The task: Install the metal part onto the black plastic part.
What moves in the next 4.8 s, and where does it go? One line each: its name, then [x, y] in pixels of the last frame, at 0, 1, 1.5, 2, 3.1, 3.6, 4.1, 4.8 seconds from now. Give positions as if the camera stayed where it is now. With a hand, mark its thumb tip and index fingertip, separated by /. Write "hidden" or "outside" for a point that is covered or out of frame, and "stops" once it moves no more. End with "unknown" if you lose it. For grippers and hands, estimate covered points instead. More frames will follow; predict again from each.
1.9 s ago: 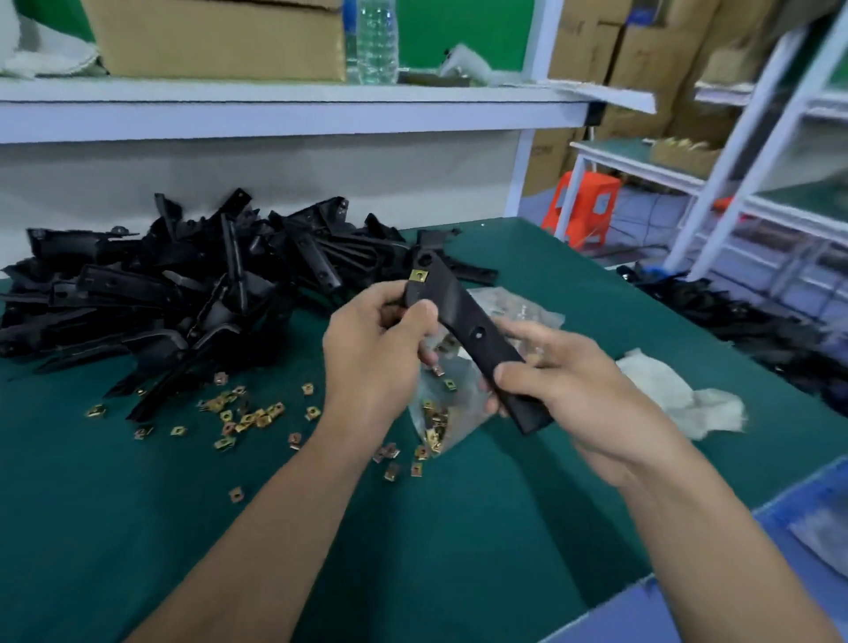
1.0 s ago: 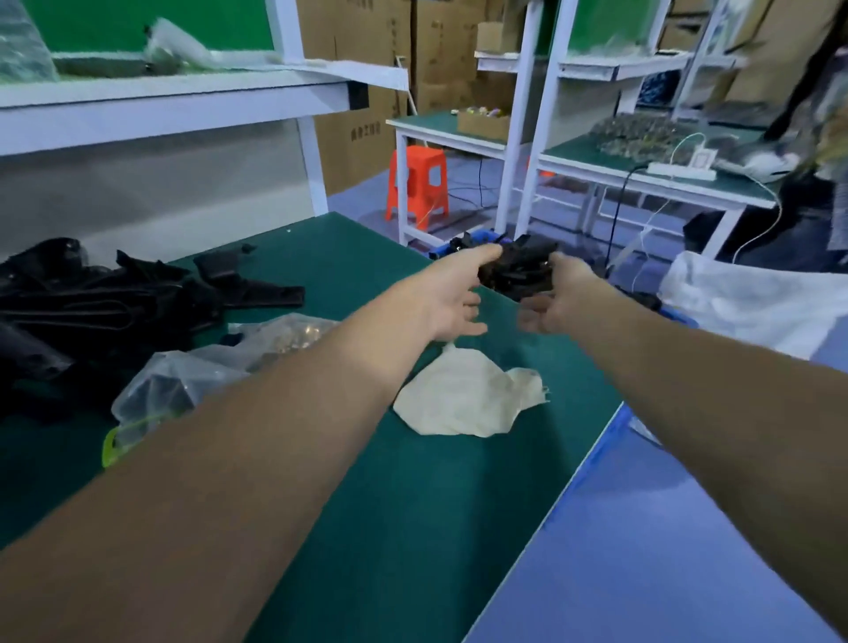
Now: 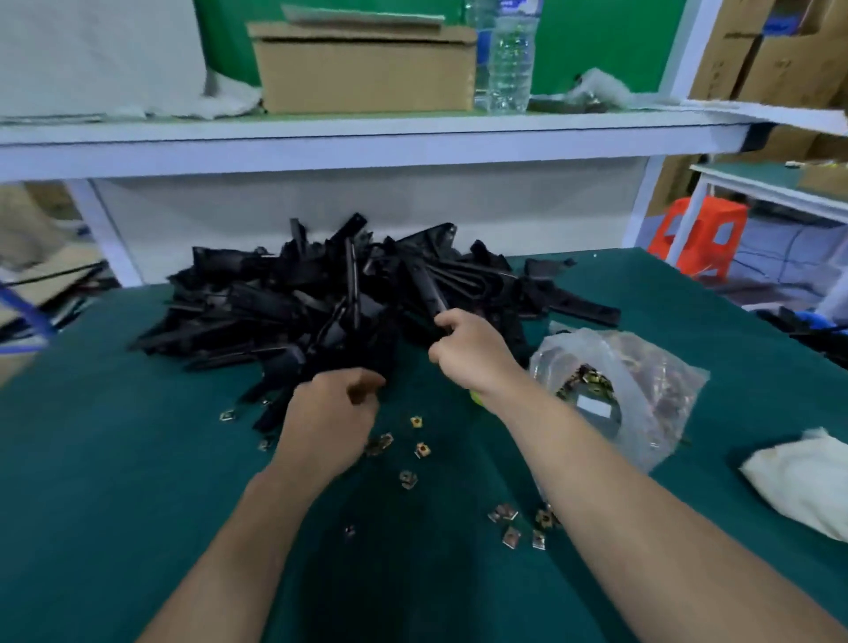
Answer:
black angled plastic part: hidden [413, 367] [390, 444] [451, 374] [415, 420] [401, 432] [411, 429] [403, 435]
left hand: [368, 393]/[384, 378] [376, 434]/[389, 421] [356, 404]/[351, 370] [365, 432]/[375, 412] [372, 441]/[385, 428] [374, 438]/[378, 411] [374, 441]/[380, 419] [373, 428]/[369, 400]
right hand: [436, 347]/[436, 313] [440, 338]/[420, 306] [389, 408]/[396, 362] [433, 400]/[414, 378] [406, 433]/[403, 431] [387, 446]/[385, 439] [403, 443]/[411, 439] [403, 449]/[399, 427]

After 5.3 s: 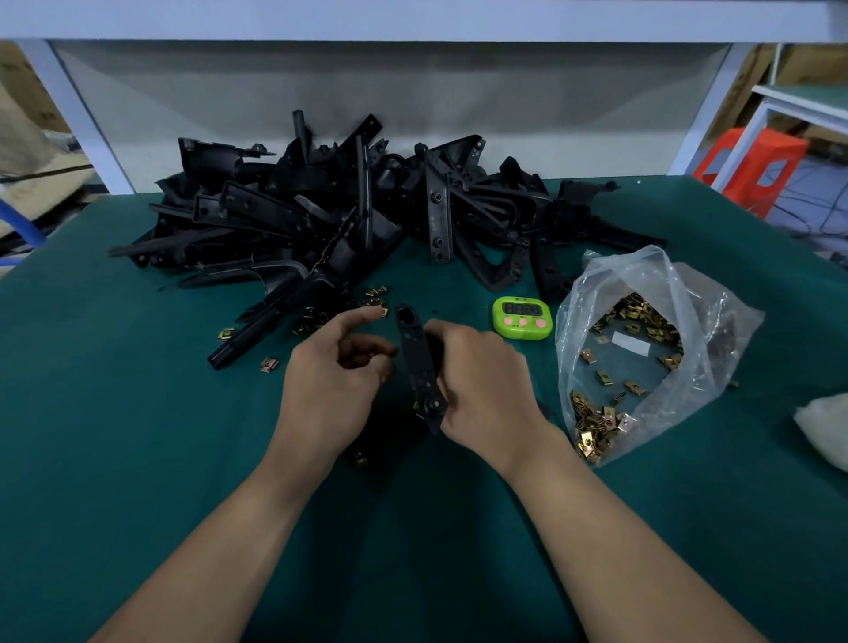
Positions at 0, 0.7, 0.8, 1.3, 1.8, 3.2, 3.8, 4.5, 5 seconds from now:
black angled plastic part: [420, 365] [428, 358] [431, 356] [460, 335] [453, 342] [429, 360] [430, 359] [414, 369] [430, 339]
left hand: [383, 362]/[389, 312] [401, 364]/[395, 352] [401, 355]/[401, 345] [400, 381]/[421, 347] [422, 366]/[432, 364] [396, 337]/[406, 325] [401, 339]/[407, 326] [398, 343]/[399, 302] [429, 341]/[414, 348]
right hand: [422, 376]/[416, 348] [421, 372]/[432, 350] [422, 371]/[436, 349] [459, 350]/[461, 354] [457, 364]/[454, 352] [439, 375]/[427, 339] [438, 375]/[429, 341] [437, 369]/[427, 349] [443, 354]/[441, 327]

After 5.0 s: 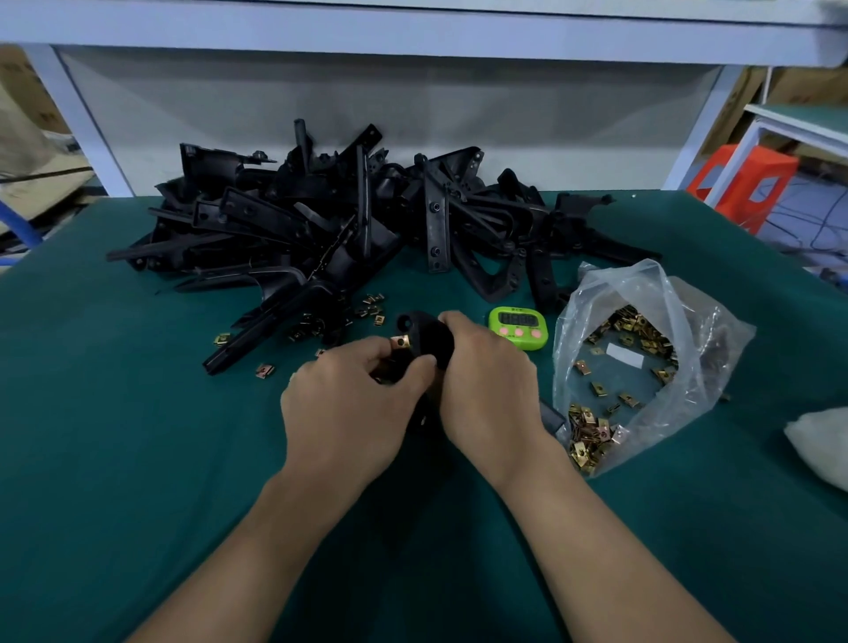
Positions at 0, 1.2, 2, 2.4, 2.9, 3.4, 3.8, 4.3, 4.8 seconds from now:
black angled plastic part: [427, 347] [417, 359] [420, 349] [438, 339] [475, 320] [464, 324] [456, 355] [481, 338] [501, 328]
small brass clip nut: [400, 342] hidden [396, 342] [420, 317] [476, 291] [464, 296] [447, 327] [480, 296] [506, 275]
left hand: [425, 350]/[410, 357] [394, 332]/[408, 336] [414, 356]/[415, 372] [408, 335]/[431, 332] [422, 361]/[424, 351] [392, 348]/[399, 352] [406, 360]/[403, 362] [437, 371]/[435, 345] [406, 333]/[421, 351]
right hand: [439, 363]/[437, 336] [414, 377]/[410, 344] [423, 369]/[417, 327] [434, 353]/[438, 325] [469, 329]/[474, 318] [458, 335]/[464, 325] [446, 390]/[450, 384] [461, 357]/[465, 366] [452, 351]/[446, 350]

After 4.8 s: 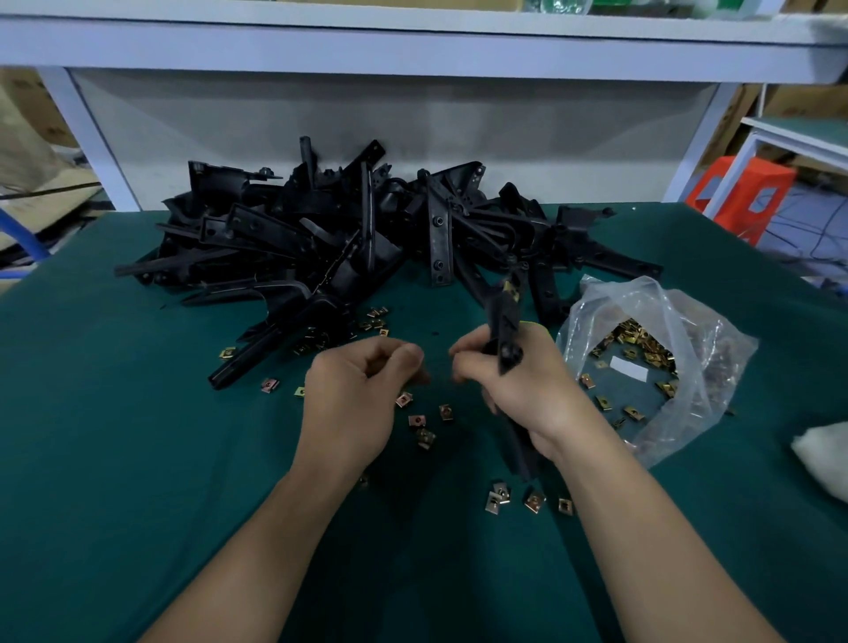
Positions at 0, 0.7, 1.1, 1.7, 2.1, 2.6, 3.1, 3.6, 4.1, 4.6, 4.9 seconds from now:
black angled plastic part: [505, 342] [461, 359] [464, 352] [464, 354] [465, 356] [462, 354] [459, 354] [459, 353] [438, 337] [449, 362] [470, 346]
small brass clip nut: [510, 290] [451, 340] [455, 331] [455, 334] [456, 334] [451, 337] [441, 344] [438, 343] [385, 324] [378, 323] [403, 292]
left hand: [411, 348]/[426, 366] [431, 383]/[445, 396] [420, 371]/[444, 379] [425, 366]/[446, 373] [430, 368]/[447, 378] [475, 386]/[441, 356] [455, 391]/[421, 308] [456, 381]/[434, 422] [410, 335]/[410, 351] [399, 328]/[398, 362] [416, 294]/[419, 339]
right hand: [456, 365]/[451, 364] [474, 368]/[474, 352] [473, 362]/[481, 357] [475, 364]/[481, 360] [470, 366]/[484, 364] [501, 362]/[493, 360] [482, 362]/[484, 353] [469, 368]/[480, 363] [455, 376]/[431, 323] [491, 411]/[463, 389] [497, 404]/[485, 368]

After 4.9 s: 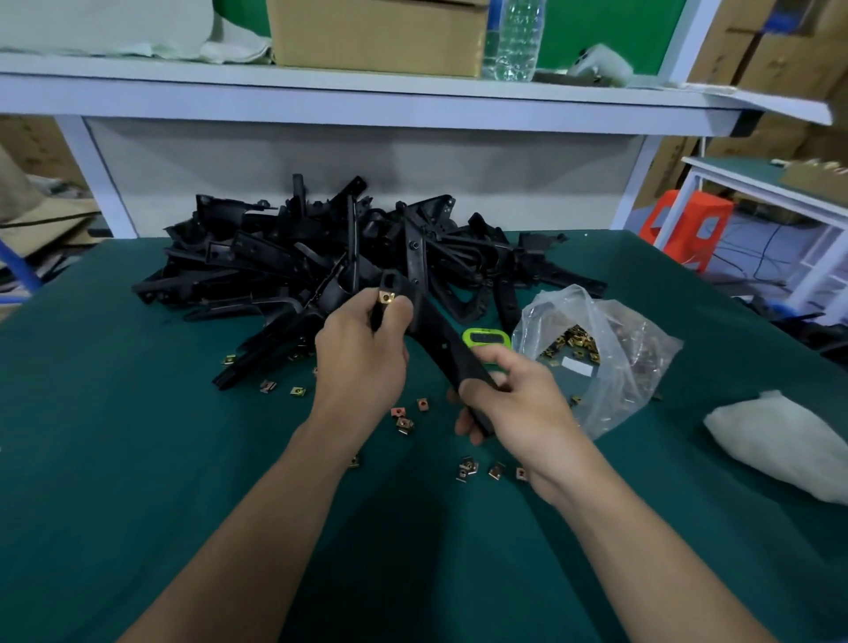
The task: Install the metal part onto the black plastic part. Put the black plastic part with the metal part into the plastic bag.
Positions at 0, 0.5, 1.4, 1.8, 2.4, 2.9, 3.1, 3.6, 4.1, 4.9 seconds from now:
black angled plastic part: [440, 341] outside hidden hidden hidden hidden hidden hidden hidden hidden
black angled plastic part: [460, 309] hidden hidden hidden hidden hidden [453, 242] [454, 335] [393, 342] [431, 343]
small brass clip nut: [386, 298] [759, 251] hidden hidden hidden hidden hidden hidden hidden hidden
left hand: [396, 299]/[399, 335] [770, 276]/[775, 274] outside/[834, 313] [582, 210]/[600, 223] [380, 389]/[383, 368] [397, 390]/[403, 382] [391, 391]/[397, 395] [396, 383]/[401, 372] [332, 355]/[334, 337] [404, 406]/[414, 398]
right hand: [463, 388]/[453, 358] outside [795, 316]/[782, 304] [564, 255]/[549, 235] [401, 285]/[438, 259] [454, 269]/[446, 244] [472, 245]/[456, 236] [437, 336]/[423, 315] [436, 320]/[438, 299] [430, 374]/[444, 377]

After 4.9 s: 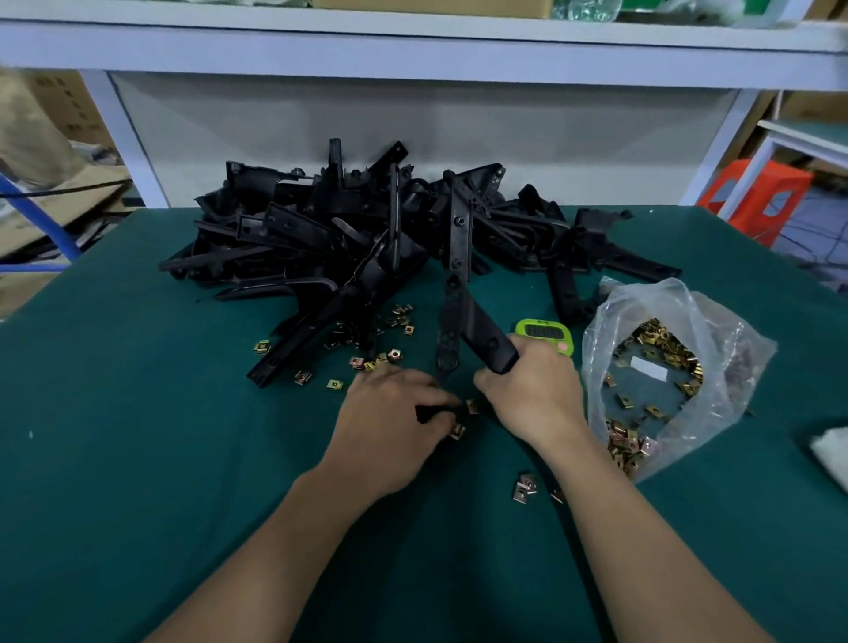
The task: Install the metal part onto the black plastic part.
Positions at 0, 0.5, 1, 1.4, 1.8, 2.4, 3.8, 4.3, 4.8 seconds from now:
black angled plastic part: [485, 338] [483, 343] [475, 351] [472, 364] [471, 366] [471, 370] [442, 367] [512, 330] [501, 336]
small brass clip nut: hidden hidden hidden [407, 354] [408, 360] [411, 363] [385, 351] [478, 294] [465, 299]
left hand: [453, 410]/[463, 400] [438, 415]/[451, 415] [400, 355]/[409, 351] [398, 360]/[407, 345] [398, 363]/[412, 354] [403, 362]/[409, 334] [402, 351]/[401, 395] [445, 400]/[467, 376] [459, 420]/[463, 412]
right hand: [481, 372]/[497, 377] [480, 378]/[490, 381] [477, 387]/[492, 388] [479, 393]/[489, 384] [481, 396]/[485, 384] [488, 397]/[482, 382] [452, 398]/[468, 393] [513, 363]/[515, 354] [504, 368]/[512, 369]

